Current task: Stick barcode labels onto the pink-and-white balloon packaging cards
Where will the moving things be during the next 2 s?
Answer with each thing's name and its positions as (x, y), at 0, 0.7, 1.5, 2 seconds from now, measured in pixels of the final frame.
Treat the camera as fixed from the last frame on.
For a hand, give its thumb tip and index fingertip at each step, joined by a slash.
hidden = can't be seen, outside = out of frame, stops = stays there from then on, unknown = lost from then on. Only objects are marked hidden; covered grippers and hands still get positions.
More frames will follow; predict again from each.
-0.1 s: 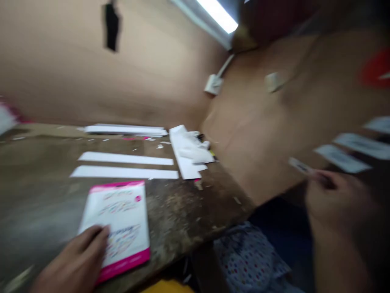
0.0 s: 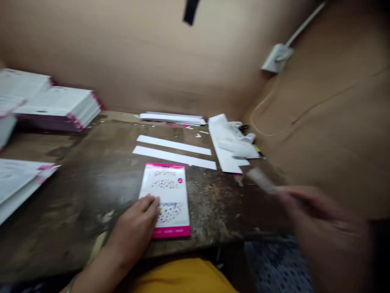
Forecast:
white barcode label: (262, 181) (159, 193) (167, 189) (160, 195)
left hand: (151, 214)/(156, 203) (145, 217)/(154, 204) stops
right hand: (281, 189)/(280, 187) (161, 189)/(165, 192) (168, 186)/(174, 189) (164, 191)/(168, 194)

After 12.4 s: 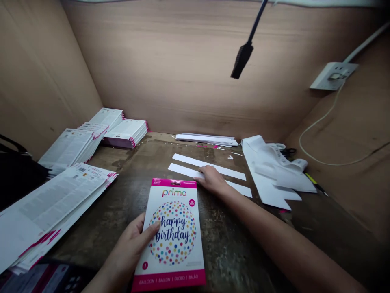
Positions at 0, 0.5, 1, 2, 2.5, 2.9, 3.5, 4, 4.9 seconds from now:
stack of pink-and-white balloon packs: (172, 232) (171, 235) (171, 236) (171, 235) (169, 232) (168, 231) (167, 232) stops
long white paper strip: (207, 178) (201, 178) (195, 178) (217, 195) (213, 213) (221, 203) (168, 219) (215, 228) (215, 212)
left hand: (164, 222)/(163, 211) (162, 223)/(163, 216) (163, 223)/(162, 215) (160, 227)/(162, 217) (155, 226)/(158, 217) (154, 224)/(157, 217) (137, 216)/(155, 215) (153, 222)/(156, 216) (152, 221)/(155, 216)
right hand: (196, 177)/(199, 174) (192, 175)/(194, 172) (189, 177)/(192, 175) (182, 186)/(180, 180) (181, 180)/(185, 181) (194, 169)/(194, 165) (170, 215)/(175, 224) (165, 220)/(169, 226) (171, 223)/(172, 216)

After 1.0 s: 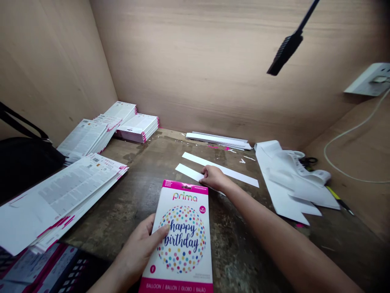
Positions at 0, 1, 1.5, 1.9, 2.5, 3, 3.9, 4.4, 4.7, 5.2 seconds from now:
stack of pink-and-white balloon packs: (180, 237) (180, 236) (178, 233) (177, 232) (177, 233) (174, 232) (175, 233) (175, 233) (178, 232) (189, 227)
long white paper strip: (204, 179) (227, 199) (221, 218) (232, 208) (177, 219) (228, 235) (228, 219) (216, 209) (180, 228) (188, 222)
left hand: (174, 224)/(171, 214) (170, 226)/(170, 216) (166, 225)/(167, 216) (165, 223)/(166, 215) (147, 212)/(164, 213) (164, 221)/(165, 214) (162, 220)/(164, 215) (164, 227)/(161, 211) (162, 225)/(162, 210) (159, 213)/(169, 209)
right hand: (199, 177)/(202, 175) (191, 186)/(190, 179) (190, 180)/(194, 181) (205, 170)/(206, 165) (181, 216)/(186, 225) (174, 220)/(179, 227) (182, 224)/(182, 217) (188, 248)/(193, 216) (199, 227)/(192, 214) (205, 227)/(196, 213)

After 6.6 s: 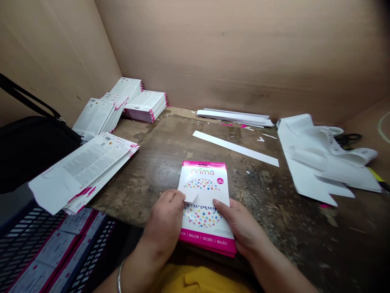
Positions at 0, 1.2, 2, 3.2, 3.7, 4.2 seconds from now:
right hand: (210, 201)/(206, 194) (180, 249)/(184, 200) (198, 258)/(194, 208) outside unknown

